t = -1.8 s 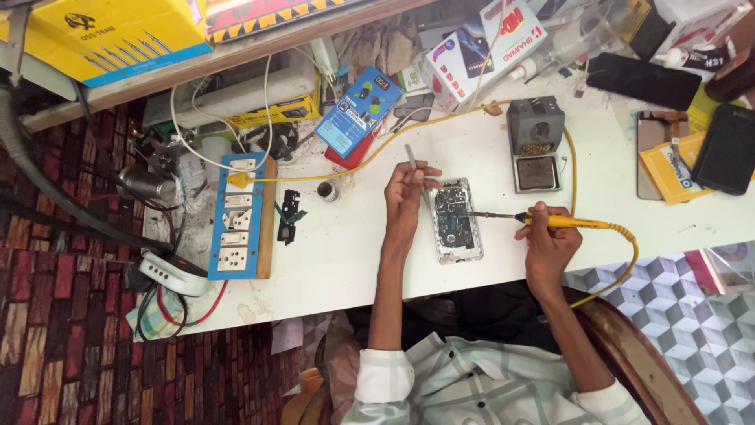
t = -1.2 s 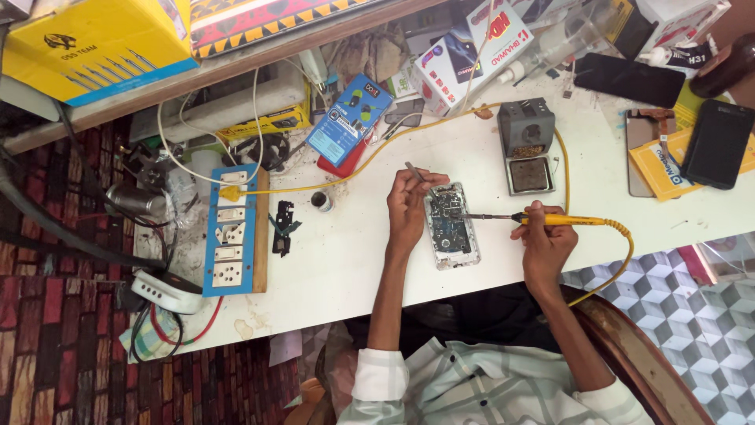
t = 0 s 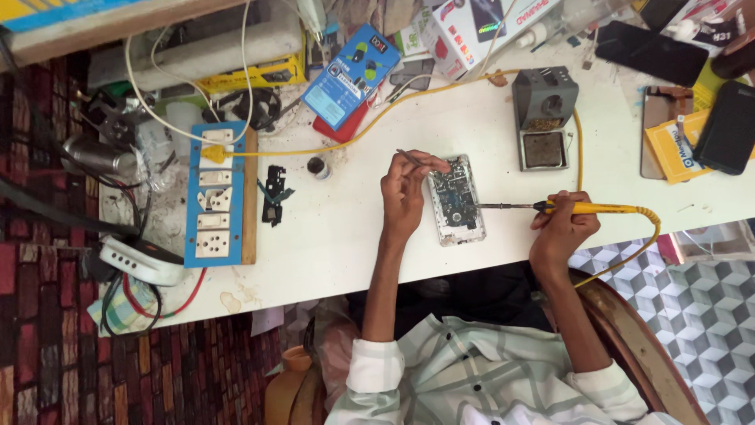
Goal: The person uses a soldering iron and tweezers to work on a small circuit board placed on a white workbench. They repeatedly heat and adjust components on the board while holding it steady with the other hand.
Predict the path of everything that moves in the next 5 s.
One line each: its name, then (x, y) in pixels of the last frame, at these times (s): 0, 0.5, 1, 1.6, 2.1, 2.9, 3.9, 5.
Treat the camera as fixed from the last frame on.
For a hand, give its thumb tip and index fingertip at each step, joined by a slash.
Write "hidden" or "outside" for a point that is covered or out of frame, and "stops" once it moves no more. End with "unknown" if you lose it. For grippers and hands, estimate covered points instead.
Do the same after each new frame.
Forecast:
yellow soldering iron: (557, 207) (552, 209) (551, 210) (555, 206) (545, 220) (536, 224) stops
metal tweezers: (418, 163) (422, 166) (420, 187) (422, 194) (425, 194) (427, 196) (422, 197) (417, 195)
left hand: (425, 164)/(429, 158) (426, 169)/(430, 168) (424, 190)/(429, 185) (424, 195)/(431, 190) (427, 195)/(438, 192) (430, 198)/(440, 190) (427, 196)/(438, 196) (423, 194)/(436, 190)
right hand: (566, 190)/(558, 204) (559, 191)/(552, 205) (559, 190)/(549, 206) (569, 192)/(553, 205) (550, 205)/(543, 215) (551, 210)/(539, 219) (549, 215)/(538, 221) (546, 210)/(531, 220)

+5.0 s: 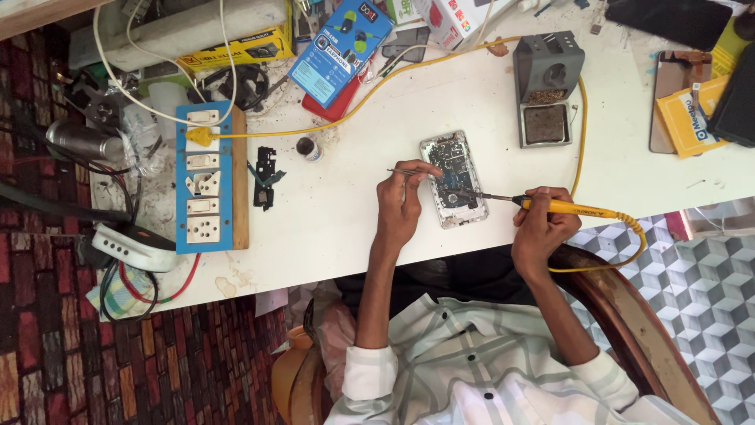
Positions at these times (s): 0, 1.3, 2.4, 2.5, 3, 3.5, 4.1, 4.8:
yellow soldering iron: (536, 203) (545, 204) (548, 197) (547, 198) (545, 198) (545, 200) (544, 201) (531, 250)
left hand: (416, 172)/(429, 168) (424, 174)/(430, 181) (425, 175)/(434, 180) (426, 174)/(434, 180) (424, 174)/(430, 181) (424, 174)/(434, 180) (425, 175)/(427, 185) (423, 177)/(431, 177)
right hand: (545, 187)/(528, 198) (557, 190)/(541, 198) (558, 180)/(552, 193) (553, 182)/(549, 192) (557, 181)/(545, 195) (548, 181)/(544, 193) (551, 183)/(548, 197) (510, 235)/(521, 234)

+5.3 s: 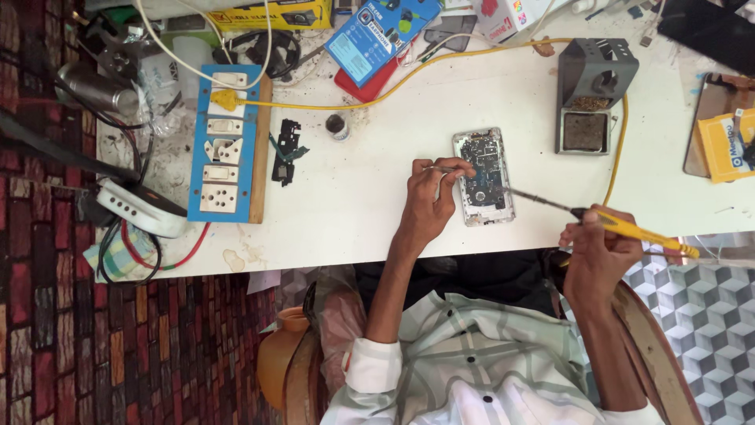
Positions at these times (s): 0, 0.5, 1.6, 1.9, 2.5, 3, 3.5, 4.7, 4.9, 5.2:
yellow soldering iron: (596, 217) (579, 199) (575, 196) (569, 196) (584, 190) (581, 191) (585, 197) (582, 191) (584, 191) (593, 193)
right hand: (592, 211)/(594, 214) (588, 184)/(587, 199) (586, 181)/(582, 196) (579, 183)/(576, 195) (602, 180)/(596, 190) (597, 179)/(589, 191) (606, 187)/(600, 197) (606, 176)/(598, 187) (609, 178)/(600, 185) (620, 183)/(610, 186)

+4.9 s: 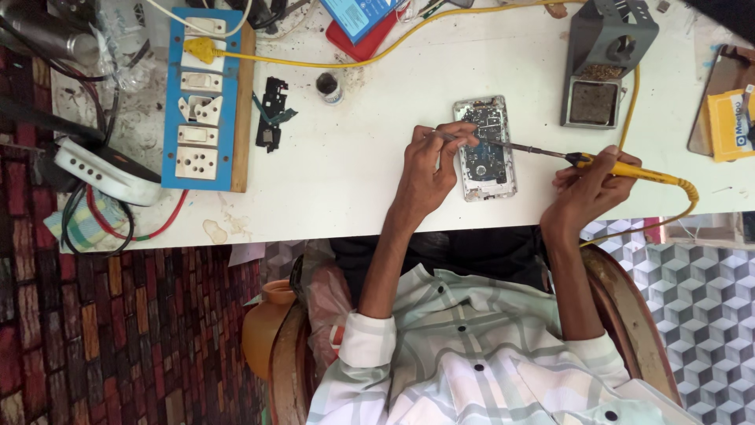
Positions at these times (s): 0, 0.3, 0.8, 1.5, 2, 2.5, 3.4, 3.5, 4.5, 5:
right hand: (617, 148)/(605, 155) (627, 153)/(615, 157) (608, 155)/(592, 167) (594, 157)/(581, 168) (600, 156)/(584, 168) (593, 155)/(581, 162) (595, 160)/(585, 164) (594, 160)/(585, 163) (598, 156)/(584, 166) (596, 154)/(580, 164)

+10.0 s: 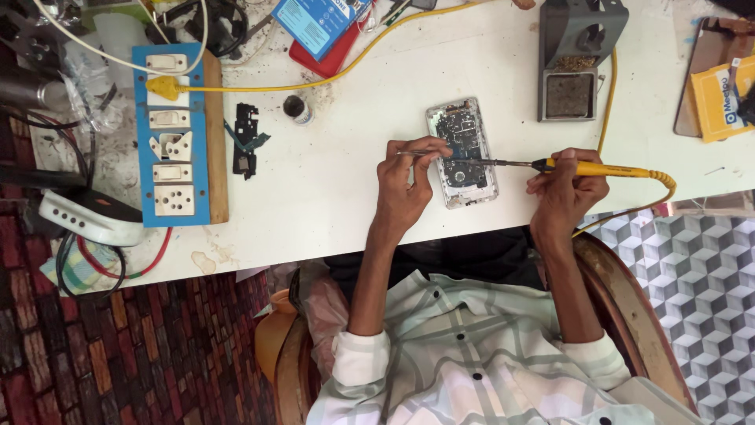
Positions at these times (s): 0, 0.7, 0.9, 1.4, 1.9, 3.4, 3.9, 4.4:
yellow soldering iron: (557, 165) (557, 169) (557, 168) (556, 168) (556, 167) (611, 178) (605, 175) (587, 179)
metal tweezers: (422, 152) (421, 153) (422, 154) (420, 155) (420, 155) hidden hidden (380, 126)
opened white phone with exposed circuit board: (461, 152) (461, 152) (461, 152) (461, 152) (461, 152) (464, 147) (461, 153) (457, 167)
left hand: (426, 152)/(436, 152) (428, 152)/(432, 155) (427, 152)/(428, 160) (426, 153)/(432, 158) (427, 152)/(433, 159) (450, 148)/(447, 119) (453, 158)/(446, 128) (392, 121)/(405, 144)
right hand: (570, 155)/(562, 158) (569, 153)/(559, 162) (571, 154)/(562, 161) (569, 154)/(560, 162) (568, 152)/(559, 161) (648, 169)/(624, 176) (643, 167)/(619, 176) (606, 164)/(593, 179)

